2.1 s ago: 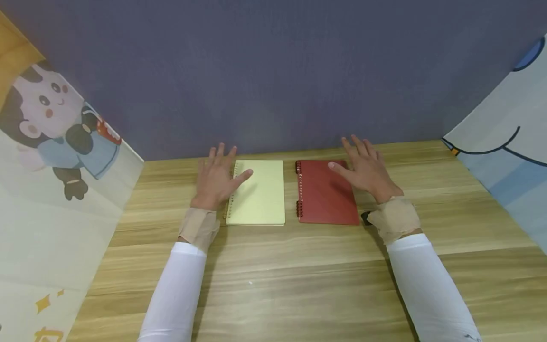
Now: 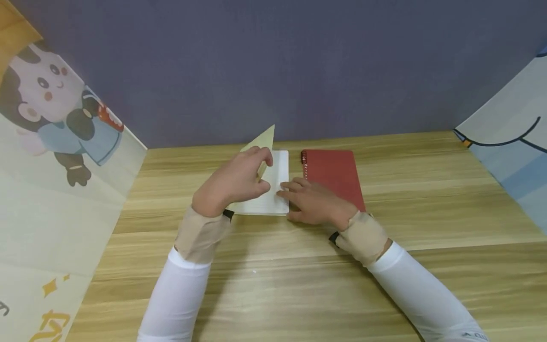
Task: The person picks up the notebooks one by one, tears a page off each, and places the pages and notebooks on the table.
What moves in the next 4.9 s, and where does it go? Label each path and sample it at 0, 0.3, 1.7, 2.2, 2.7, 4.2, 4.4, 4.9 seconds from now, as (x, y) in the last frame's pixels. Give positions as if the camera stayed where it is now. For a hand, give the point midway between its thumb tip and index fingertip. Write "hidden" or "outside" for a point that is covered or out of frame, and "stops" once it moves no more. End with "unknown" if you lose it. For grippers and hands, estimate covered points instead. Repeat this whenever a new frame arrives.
pale yellow spiral notebook: (262, 179) (257, 181) (241, 184) stops
white lined notebook page: (275, 179) (275, 179) (275, 179) (275, 179) (275, 179) (275, 179) (275, 179) (262, 182)
left hand: (268, 175) (243, 162) (204, 182) (236, 180) (240, 178) (241, 179) unknown

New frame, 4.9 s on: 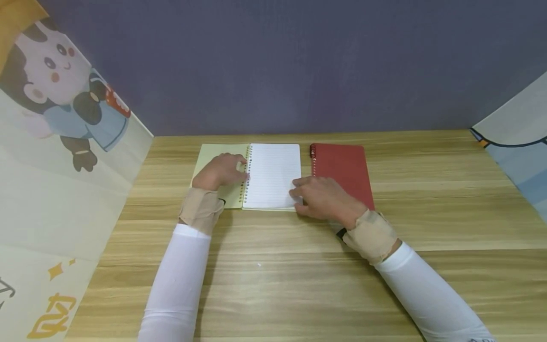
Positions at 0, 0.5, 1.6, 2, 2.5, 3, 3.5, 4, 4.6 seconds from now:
right hand: (296, 202) (298, 197) (295, 156) (294, 167) (296, 174) (294, 179) (291, 180) stops

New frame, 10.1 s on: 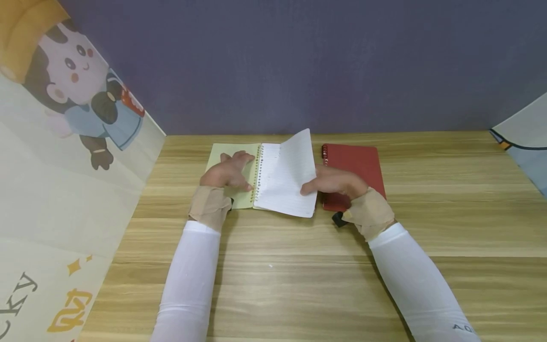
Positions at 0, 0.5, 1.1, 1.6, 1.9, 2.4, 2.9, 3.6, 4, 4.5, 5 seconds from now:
white lined notebook page: (288, 176) (294, 174) (294, 157) (270, 185) (281, 241) stops
right hand: (302, 185) (304, 180) (306, 159) (291, 190) (289, 237) (280, 260) (282, 238) (299, 191) stops

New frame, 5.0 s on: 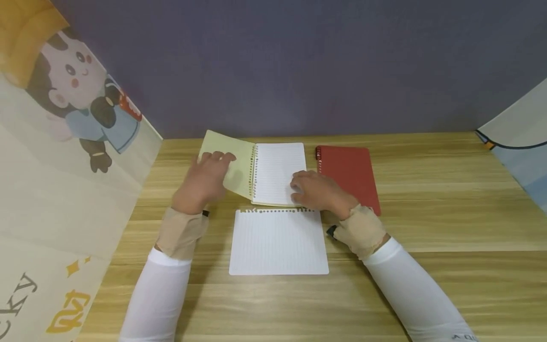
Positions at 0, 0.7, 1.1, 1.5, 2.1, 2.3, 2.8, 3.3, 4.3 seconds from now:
pale yellow spiral notebook: (256, 173) (276, 174) (282, 171) (282, 171) (282, 174) (282, 174) (291, 174) stops
left hand: (226, 172) (253, 161) (275, 179) (275, 191) (273, 193) (271, 192) (298, 189) (329, 206) (328, 207)

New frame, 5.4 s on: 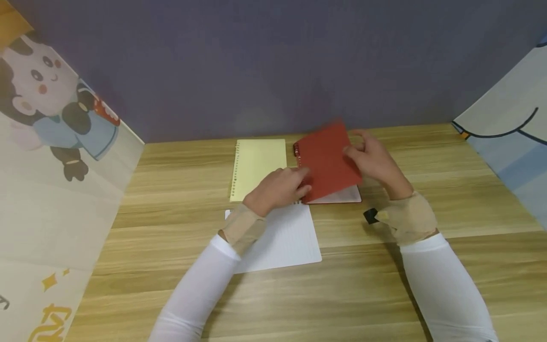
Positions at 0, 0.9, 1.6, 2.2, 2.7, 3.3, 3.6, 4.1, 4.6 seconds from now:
red spiral notebook: (329, 167) (307, 168) (299, 169) stops
left hand: (310, 184) (275, 137) (252, 161) (271, 166) (292, 178) (299, 182) stops
right hand: (351, 137) (307, 176) (317, 190) (312, 193) (311, 193) (311, 196) (311, 196) (314, 195) (331, 181)

